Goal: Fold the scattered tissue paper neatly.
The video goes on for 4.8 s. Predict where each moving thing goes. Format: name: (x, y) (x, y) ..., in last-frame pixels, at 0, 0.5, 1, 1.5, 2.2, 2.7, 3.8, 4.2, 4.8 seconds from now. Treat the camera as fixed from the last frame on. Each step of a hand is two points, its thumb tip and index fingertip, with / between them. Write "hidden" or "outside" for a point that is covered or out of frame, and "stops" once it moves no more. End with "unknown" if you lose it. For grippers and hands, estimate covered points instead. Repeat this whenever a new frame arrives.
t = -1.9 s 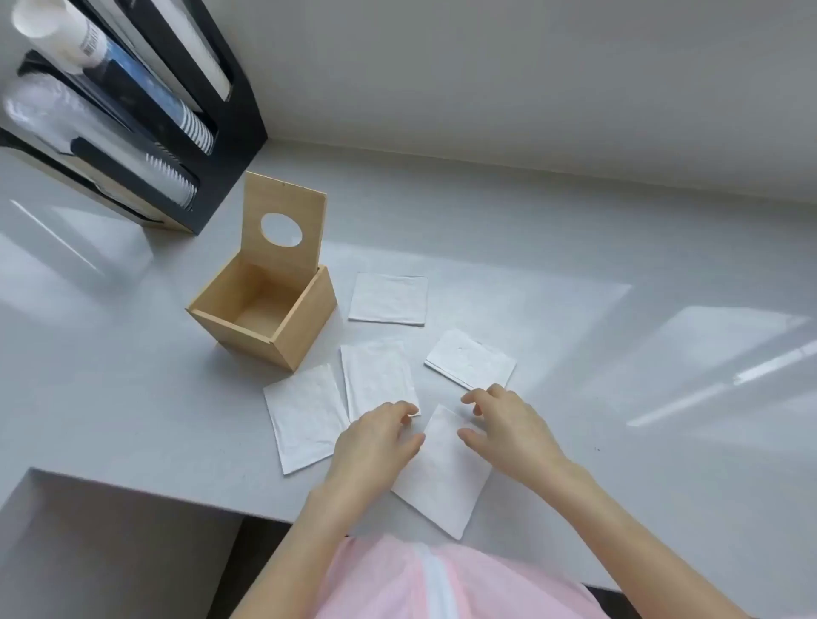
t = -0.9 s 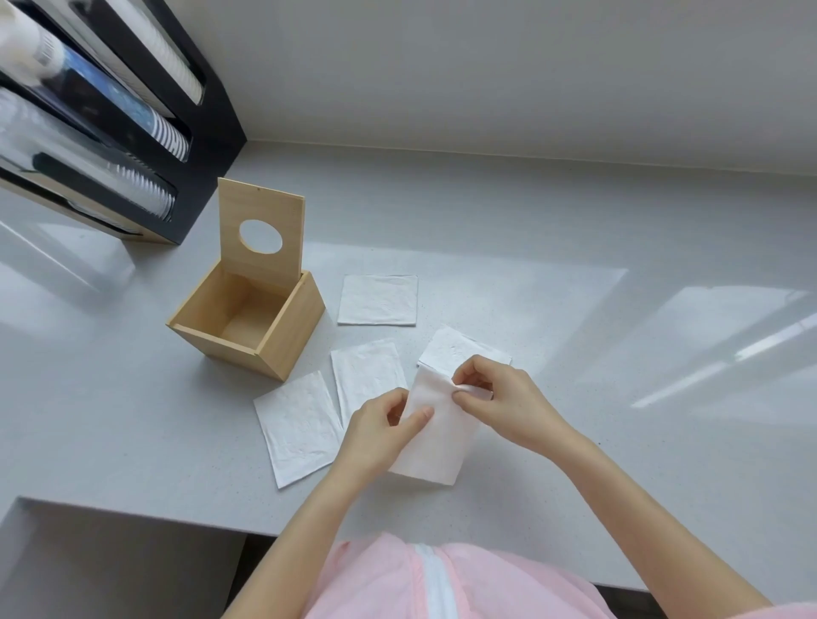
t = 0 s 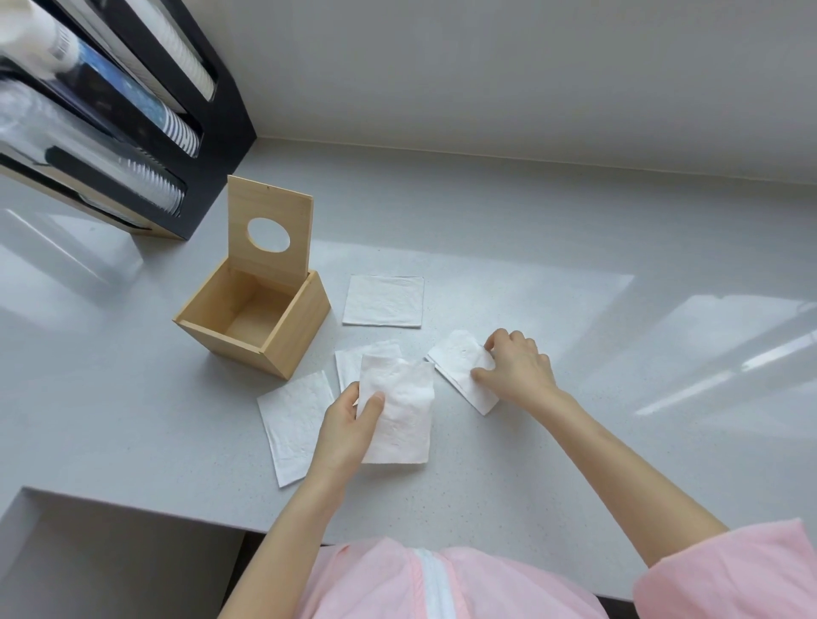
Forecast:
white folded tissue: (394, 410) (381, 405) (374, 406) hidden hidden hidden hidden hidden hidden
white folded tissue: (468, 369) (468, 373) (415, 368) (336, 401) (294, 412) (291, 418) hidden hidden hidden
white folded tissue: (357, 364) hidden hidden hidden (323, 384) (323, 389) (164, 462) (137, 472) (115, 470)
white folded tissue: (297, 428) (297, 428) (297, 428) (297, 428) (297, 428) hidden hidden hidden (332, 421)
left hand: (380, 388)/(393, 389) (365, 390)/(380, 381) (365, 376)/(393, 369) (320, 384)/(344, 377) (278, 400)/(294, 394) (276, 405)/(288, 400) (227, 425)/(274, 425) (232, 444)/(262, 440) (210, 443)/(224, 435)
right hand: (477, 365)/(491, 347) (484, 371)/(483, 363) (424, 366)/(418, 364) (349, 396)/(338, 395) (375, 382)/(414, 364) (387, 386)/(401, 372) (269, 441)/(265, 441) (249, 446)/(249, 441) (314, 417)/(342, 395)

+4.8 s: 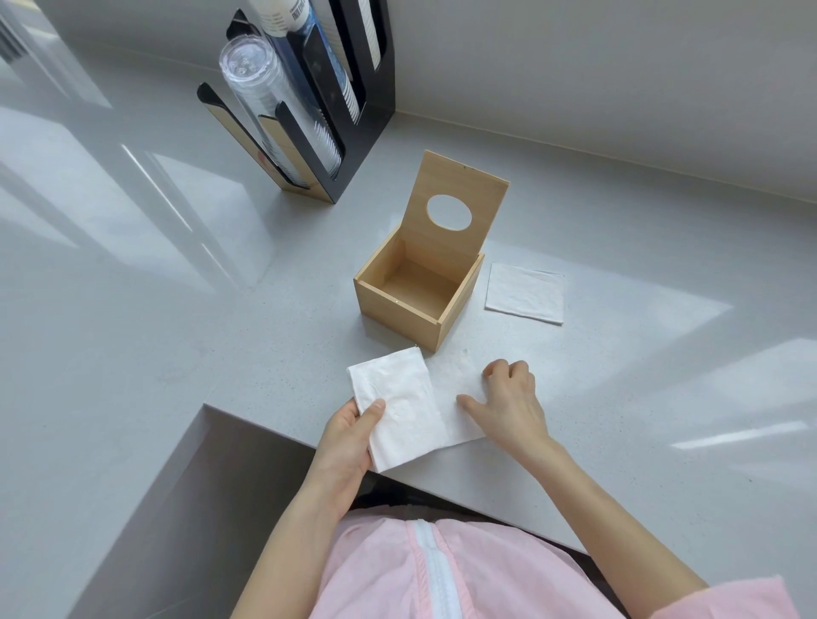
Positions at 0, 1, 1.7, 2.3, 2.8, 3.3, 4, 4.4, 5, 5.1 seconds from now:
white folded tissue: (398, 408) (413, 416) hidden hidden hidden hidden hidden hidden hidden hidden
white folded tissue: (460, 398) (458, 346) (437, 405) (452, 405) (463, 393) (464, 387) (465, 387) hidden hidden hidden
white folded tissue: (525, 294) (525, 294) (525, 294) (525, 294) (525, 294) (521, 291) (545, 311) (481, 376) (475, 382) (471, 384)
left hand: (386, 398)/(401, 393) (406, 396)/(423, 387) (405, 384)/(437, 381) (436, 396)/(457, 391) (451, 382)/(470, 375) (451, 374)/(470, 367) (452, 376)/(470, 368) (460, 367)/(483, 363) (455, 356)/(482, 360) (457, 368)/(472, 365)
right hand: (464, 391)/(486, 375) (463, 357)/(446, 334) (450, 399)/(446, 398) (466, 395)/(457, 389) (543, 304)/(541, 286) (542, 299)/(548, 270) (542, 323)/(529, 314) (484, 385)/(485, 373) (484, 387)/(497, 380) (481, 387)/(493, 385)

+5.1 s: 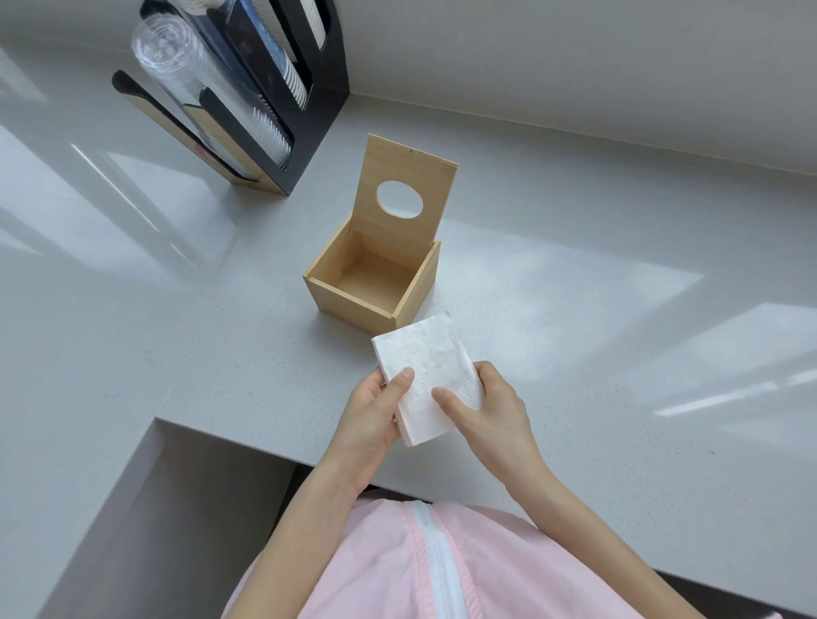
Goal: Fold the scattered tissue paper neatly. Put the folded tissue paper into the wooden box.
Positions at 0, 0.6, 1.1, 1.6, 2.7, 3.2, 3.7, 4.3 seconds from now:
white folded tissue: (429, 379) (376, 335) (361, 322) (357, 260) (382, 276) (380, 284) stops
left hand: (412, 363)/(430, 358) (365, 332)/(383, 318) (330, 295)/(344, 295) (333, 236)/(330, 233) (354, 256)/(360, 254) (347, 264)/(352, 270) (365, 281)/(358, 287) (366, 271)/(387, 266)
right hand: (437, 381)/(450, 379) (400, 368)/(392, 360) (400, 342)/(399, 331) (402, 270)/(404, 277) (424, 258)/(413, 259) (418, 271)/(400, 275) (414, 271)/(413, 282) (401, 274)/(390, 271)

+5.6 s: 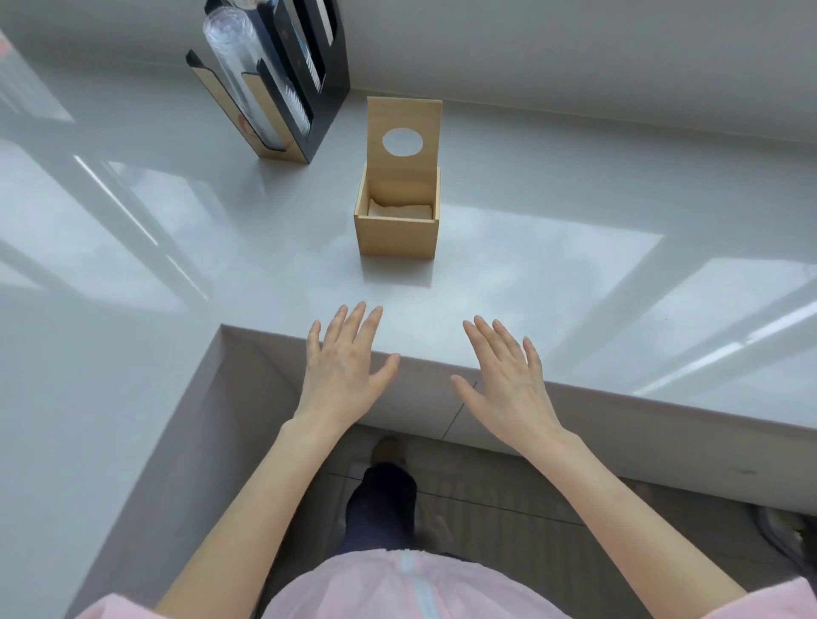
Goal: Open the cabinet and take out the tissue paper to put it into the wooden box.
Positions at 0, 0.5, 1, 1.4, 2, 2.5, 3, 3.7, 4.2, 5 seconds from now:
white cabinet door: (389, 389) (389, 389) (389, 389) (389, 389) (373, 388) (361, 393) (354, 421) (299, 456) (255, 487) (238, 467)
left hand: (392, 343)/(373, 293) (396, 385)/(374, 338) (384, 414)/(372, 389) (394, 414)/(389, 383) (392, 408)/(389, 372) (388, 408)/(393, 368) (380, 432)/(383, 412) (322, 491)/(310, 494) (241, 516)/(248, 516) (301, 490)/(305, 474)
right hand: (456, 364)/(467, 310) (461, 394)/(469, 339) (433, 424)/(440, 375) (439, 448)/(448, 403) (451, 414)/(456, 378) (449, 425)/(453, 385) (437, 466)/(428, 435) (336, 557)/(339, 530) outside/(241, 574) (324, 533)/(348, 498)

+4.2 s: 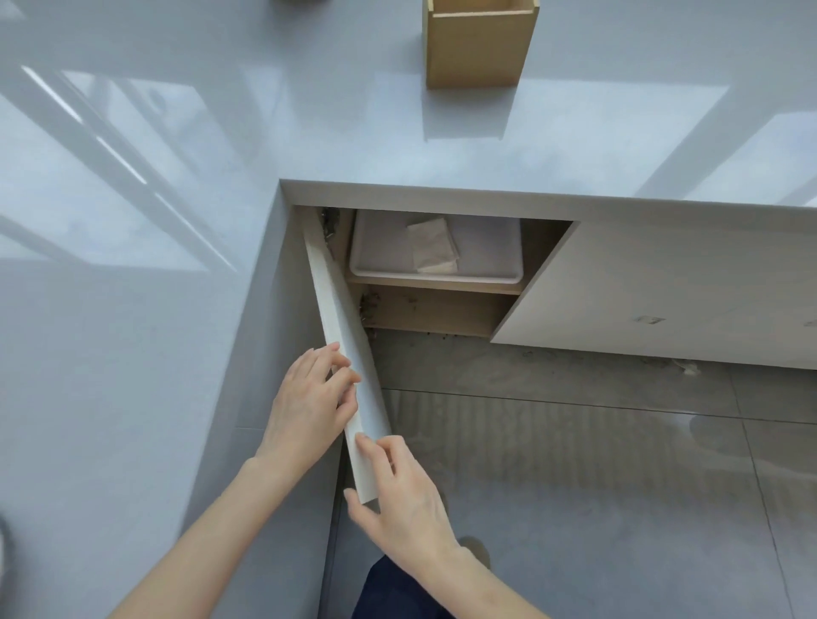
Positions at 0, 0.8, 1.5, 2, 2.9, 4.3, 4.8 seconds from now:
white cabinet door: (347, 364) (322, 348) stops
thick stack of white tissues: (433, 245) (433, 245) hidden hidden (434, 244) (447, 289) (437, 225)
left hand: (346, 385)/(349, 390) (405, 356)/(399, 347) (446, 282)/(430, 264) (436, 266)/(426, 244) (424, 259)/(413, 254) (441, 281)/(441, 282) (424, 216)/(435, 222)
right hand: (348, 494)/(359, 442) (437, 397)/(448, 367) (473, 307)/(484, 288) (465, 284)/(475, 248) (439, 253)/(457, 252) (454, 297)/(456, 289) (457, 241)/(455, 197)

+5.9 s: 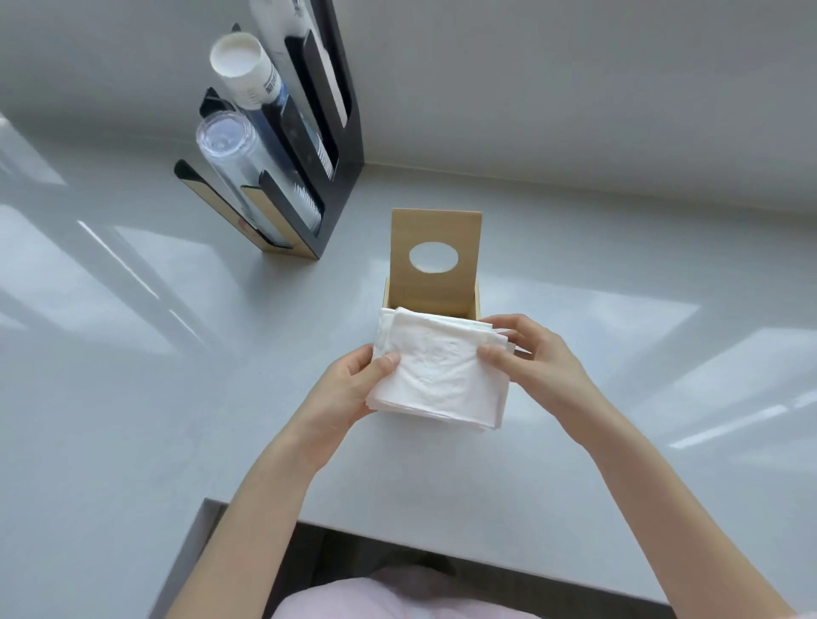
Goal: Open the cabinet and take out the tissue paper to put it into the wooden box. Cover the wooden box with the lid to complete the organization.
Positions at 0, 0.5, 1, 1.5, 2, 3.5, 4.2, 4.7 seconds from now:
thick stack of white tissues: (440, 368) (433, 301) (426, 316) (428, 324) (424, 324) (422, 307) stops
wooden box lid with oval hole: (434, 258) (434, 258) (434, 258) (434, 258) (434, 258) (434, 258) (438, 253) (428, 290)
left hand: (396, 350)/(414, 352) (396, 292)/(398, 299) (397, 311)/(386, 320) (399, 316)/(390, 309) (403, 303)/(404, 291) (414, 221)/(408, 180) (409, 216)/(410, 209) (387, 291)/(400, 286)
right hand: (479, 342)/(474, 322) (469, 286)/(469, 273) (460, 298)/(447, 292) (457, 310)/(453, 322) (462, 312)/(447, 306) (477, 216)/(473, 195) (485, 226)/(474, 216) (470, 311)/(457, 298)

